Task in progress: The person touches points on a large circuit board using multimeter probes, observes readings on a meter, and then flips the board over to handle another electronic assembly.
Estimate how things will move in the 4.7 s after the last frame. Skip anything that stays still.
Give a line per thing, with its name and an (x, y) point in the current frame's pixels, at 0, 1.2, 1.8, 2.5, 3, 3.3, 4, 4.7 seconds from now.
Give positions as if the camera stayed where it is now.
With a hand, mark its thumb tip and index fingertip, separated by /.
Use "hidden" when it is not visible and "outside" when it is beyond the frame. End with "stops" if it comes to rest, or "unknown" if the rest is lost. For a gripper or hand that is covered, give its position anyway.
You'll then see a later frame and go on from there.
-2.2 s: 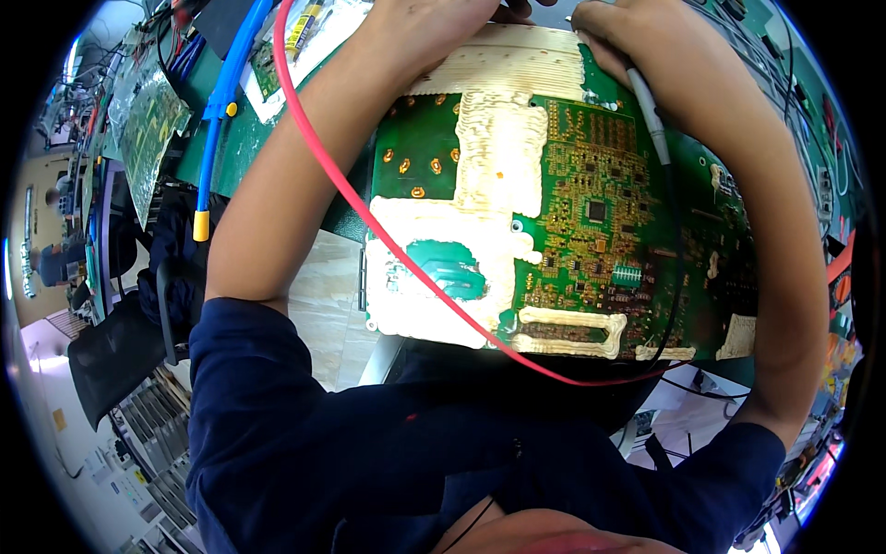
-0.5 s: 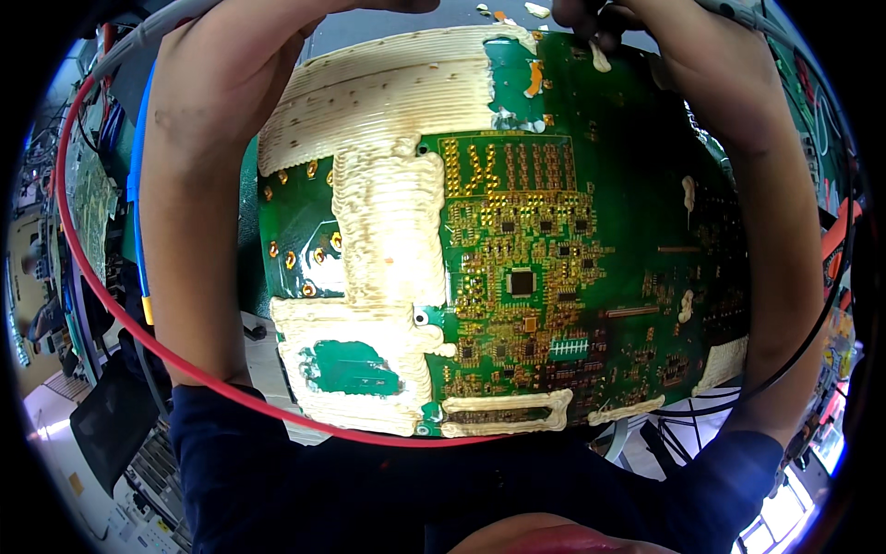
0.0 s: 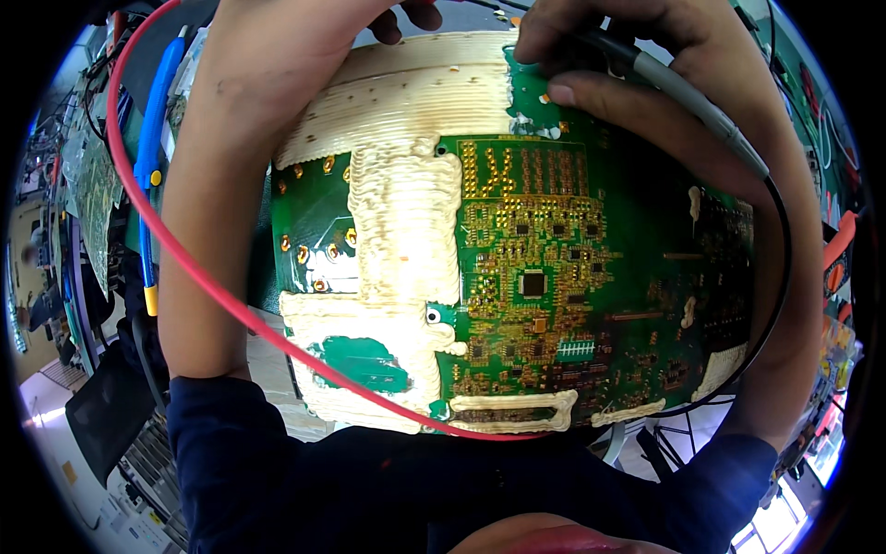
red and grey multimeter probe: hidden (437, 12) (459, 17) outside (280, 10) (284, 2) outside outside
black and grey multimeter probe: (658, 73) hidden (571, 9) (584, 19) outside outside outside (608, 49)
right hand: (563, 89)/(524, 48) outside outside outside/(560, 3) outside/(482, 16) outside/(466, 19) outside/(453, 7) (490, 32)/(486, 22)

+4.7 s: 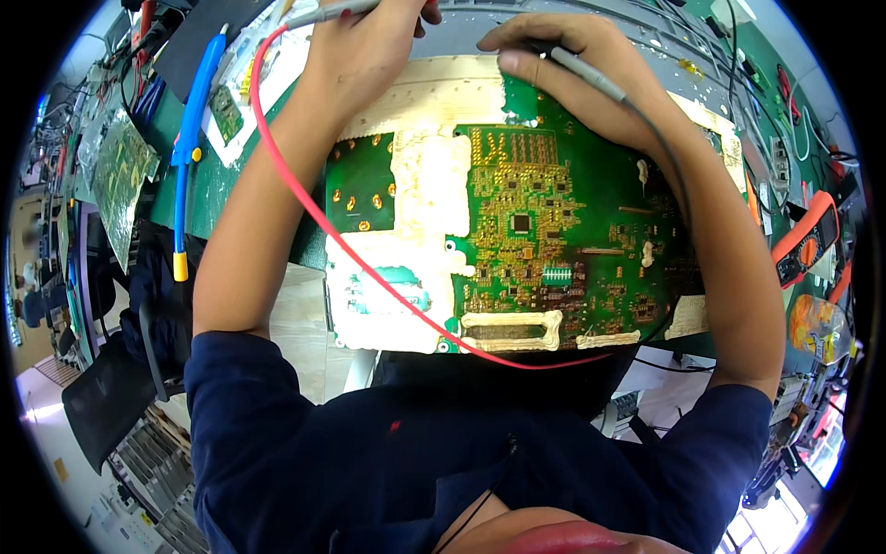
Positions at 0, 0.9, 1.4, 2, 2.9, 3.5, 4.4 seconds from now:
red and grey multimeter probe: (353, 7) (407, 23) (443, 23) (432, 38) (439, 44) stops
black and grey multimeter probe: (576, 65) (672, 48) (685, 79) (699, 124) (681, 129) (680, 125) (678, 121)
left hand: outside (480, 31)/(494, 1) (505, 63)/(497, 42) (484, 74)/(492, 51) (483, 79)/(490, 60) (494, 84)/(483, 61) (482, 74)/(491, 57)
right hand: (490, 55)/(487, 45) outside unknown

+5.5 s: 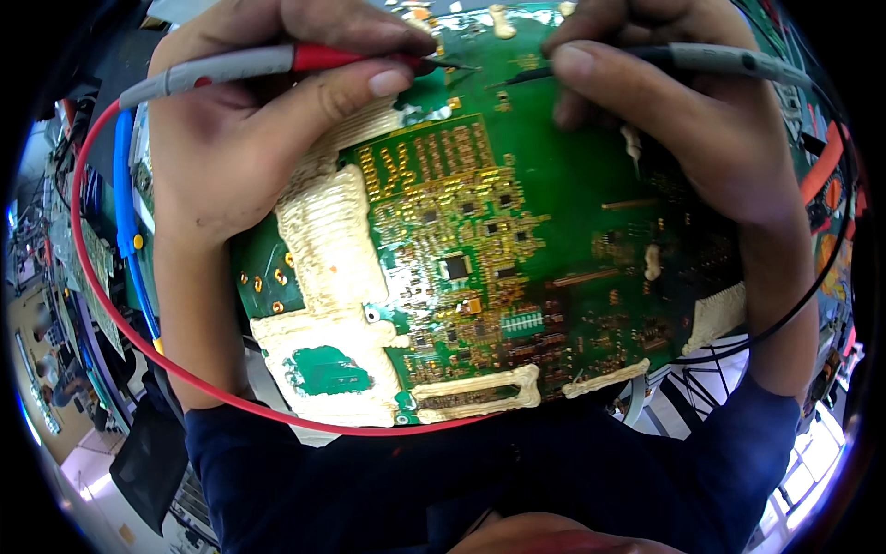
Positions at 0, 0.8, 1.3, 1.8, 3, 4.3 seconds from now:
red and grey multimeter probe: (280, 60) (246, 54) (234, 75) (250, 37) (400, 50) (404, 52)
black and grey multimeter probe: (670, 57) (539, 11) (542, 19) (656, 43) (648, 62) (644, 55)
left hand: (349, 89)/(352, 57) (334, 66)/(316, 45) (340, 65)/(322, 57) (361, 46)/(357, 31) (367, 20)/(338, 17) (384, 23)/(354, 18)
right hand: (532, 65)/(549, 68) (482, 63)/(485, 72) (492, 63)/(494, 72) (542, 49)/(550, 60) (524, 75)/(529, 68) (509, 84)/(517, 76)

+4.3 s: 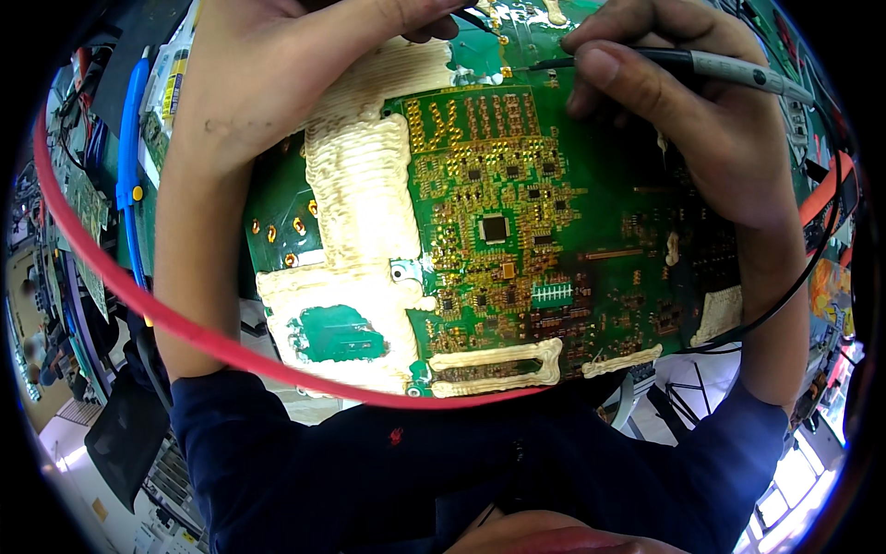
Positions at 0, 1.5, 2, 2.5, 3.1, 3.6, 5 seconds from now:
red and grey multimeter probe: (471, 18) hidden (468, 19) (469, 20) (470, 19) (482, 16) (280, 5)
black and grey multimeter probe: (687, 61) hidden (686, 61) (689, 63) (691, 63) hidden (559, 4)

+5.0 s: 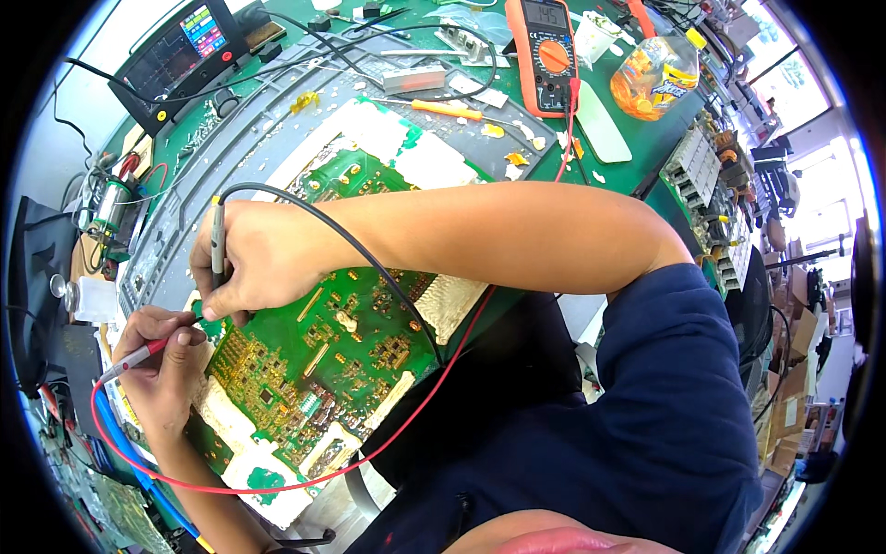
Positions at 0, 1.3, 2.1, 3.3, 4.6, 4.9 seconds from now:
red and grey multimeter probe: (143, 353) (147, 324) (146, 334) (137, 345) (138, 337) (139, 336)
black and grey multimeter probe: (217, 256) (238, 206) (235, 211) (234, 213) (214, 223) (210, 225)
left hand: (183, 329)/(171, 328) (177, 299)/(171, 293) (181, 303)/(175, 298) (182, 301)/(174, 296) (173, 310)/(170, 303) (172, 310)/(169, 305)
right hand: (213, 317)/(223, 312) (213, 247)/(223, 249) (208, 259)/(219, 246) (206, 263)/(218, 251) (208, 273)/(219, 273) (203, 273)/(216, 277)

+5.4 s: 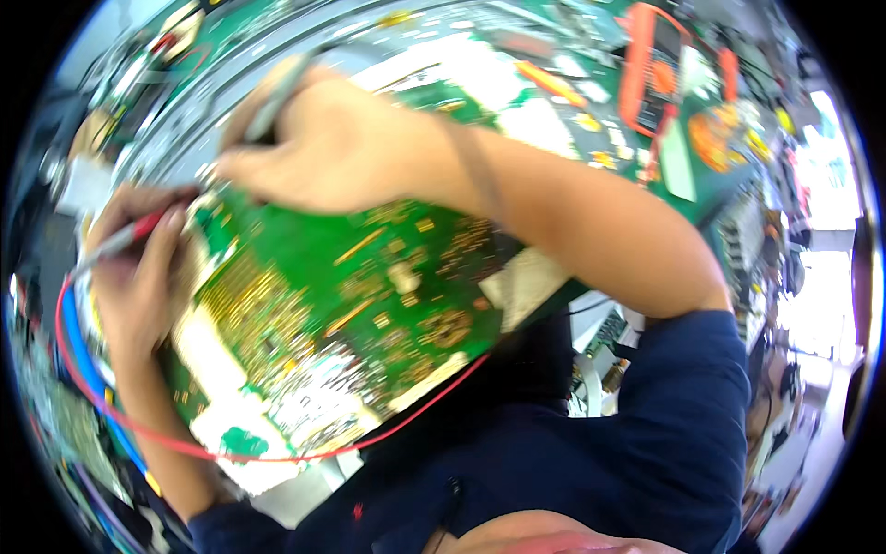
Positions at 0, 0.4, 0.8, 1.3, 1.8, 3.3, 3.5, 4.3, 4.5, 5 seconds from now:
red and grey multimeter probe: (127, 235) (143, 219) hidden hidden hidden (191, 198) (192, 201) (185, 207) (188, 201) (189, 200)
black and grey multimeter probe: (270, 111) (289, 113) (290, 129) (282, 129) (284, 126) (289, 122) stops
left hand: (180, 205)/(180, 199) (191, 204)/(188, 193) (162, 186)/(164, 181) (162, 188)/(161, 182) (166, 190)/(164, 183) (172, 187)/(172, 183) (171, 196)/(172, 191) (168, 189)/(170, 187) (171, 191)/(174, 188) (170, 197)/(173, 189)
right hand: (229, 166)/(240, 174) (234, 162)/(247, 168) (230, 177)/(239, 168) (221, 198)/(240, 171) (224, 191)/(243, 167) (232, 186)/(245, 167) unknown

